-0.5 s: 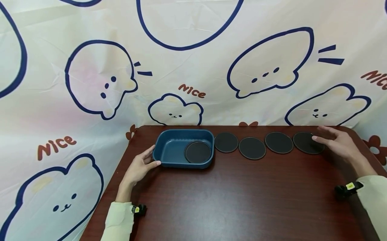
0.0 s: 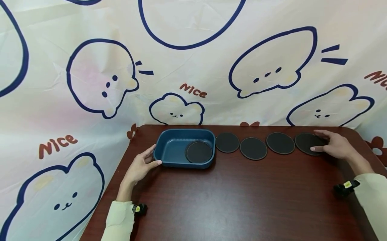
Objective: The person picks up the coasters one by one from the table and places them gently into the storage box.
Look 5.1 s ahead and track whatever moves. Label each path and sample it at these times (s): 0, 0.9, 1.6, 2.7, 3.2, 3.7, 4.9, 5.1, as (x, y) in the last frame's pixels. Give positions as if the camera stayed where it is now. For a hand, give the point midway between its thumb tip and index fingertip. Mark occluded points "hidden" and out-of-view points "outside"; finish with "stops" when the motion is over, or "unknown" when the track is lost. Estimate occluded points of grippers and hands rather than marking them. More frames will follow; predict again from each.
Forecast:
round black coaster: (311, 144) (314, 143) (315, 145) (305, 145) (303, 145) (291, 142) (266, 140) (261, 140)
right hand: (310, 140) (321, 137) (324, 141) (310, 142) (308, 141) (296, 139) (273, 136) (268, 137)

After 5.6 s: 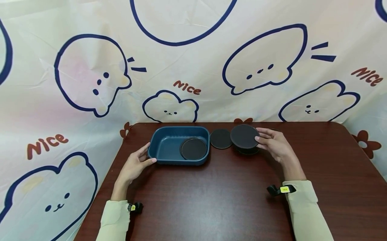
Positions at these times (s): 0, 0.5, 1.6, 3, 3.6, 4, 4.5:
round black coaster: (245, 137) (234, 137) (211, 139) (196, 143) (194, 144) (194, 145) (194, 149)
right hand: (252, 133) (241, 132) (217, 135) (200, 135) (197, 135) (194, 137) (202, 133)

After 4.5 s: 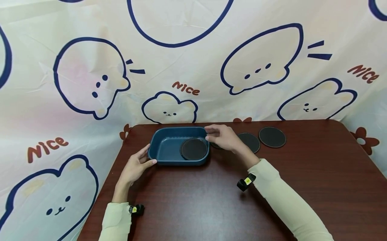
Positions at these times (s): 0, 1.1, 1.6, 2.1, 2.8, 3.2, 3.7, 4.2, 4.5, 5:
right hand: (201, 133) (260, 130) (273, 126) (272, 128) (271, 132) (274, 131) (279, 132) (281, 131) (282, 132) (285, 134)

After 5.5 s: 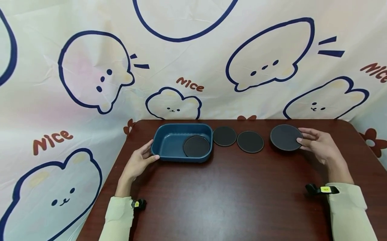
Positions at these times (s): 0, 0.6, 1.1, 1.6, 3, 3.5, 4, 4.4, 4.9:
round black coaster: (287, 137) (285, 137) (284, 137) (280, 135) (262, 134) (254, 133) (239, 133) (229, 135) (221, 136)
right hand: (292, 134) (291, 133) (290, 133) (286, 132) (269, 130) (260, 129) (246, 129) (236, 130) (229, 131)

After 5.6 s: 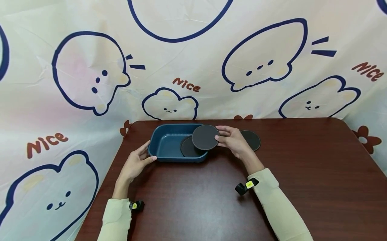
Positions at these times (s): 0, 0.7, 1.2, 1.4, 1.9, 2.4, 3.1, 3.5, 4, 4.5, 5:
round black coaster: (206, 137) (199, 139) (195, 140) (194, 140) (194, 143) (195, 147) stops
right hand: (212, 132) (203, 131) (198, 132) (197, 132) (195, 134) (203, 130) (246, 129) (249, 130) (245, 136) (246, 134) (249, 134)

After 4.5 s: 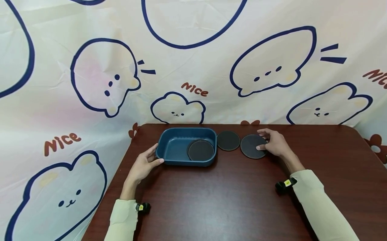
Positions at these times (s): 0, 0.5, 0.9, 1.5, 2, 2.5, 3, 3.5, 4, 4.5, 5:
round black coaster: (254, 147) (256, 146) (259, 147) (262, 146) (264, 144) (265, 142) (265, 140) (266, 137) (262, 137) (257, 137) (252, 136)
right hand: (253, 139) (256, 139) (261, 141) (267, 141) (268, 139) (270, 138) (271, 137) (272, 134) (268, 133) (262, 133) (258, 132)

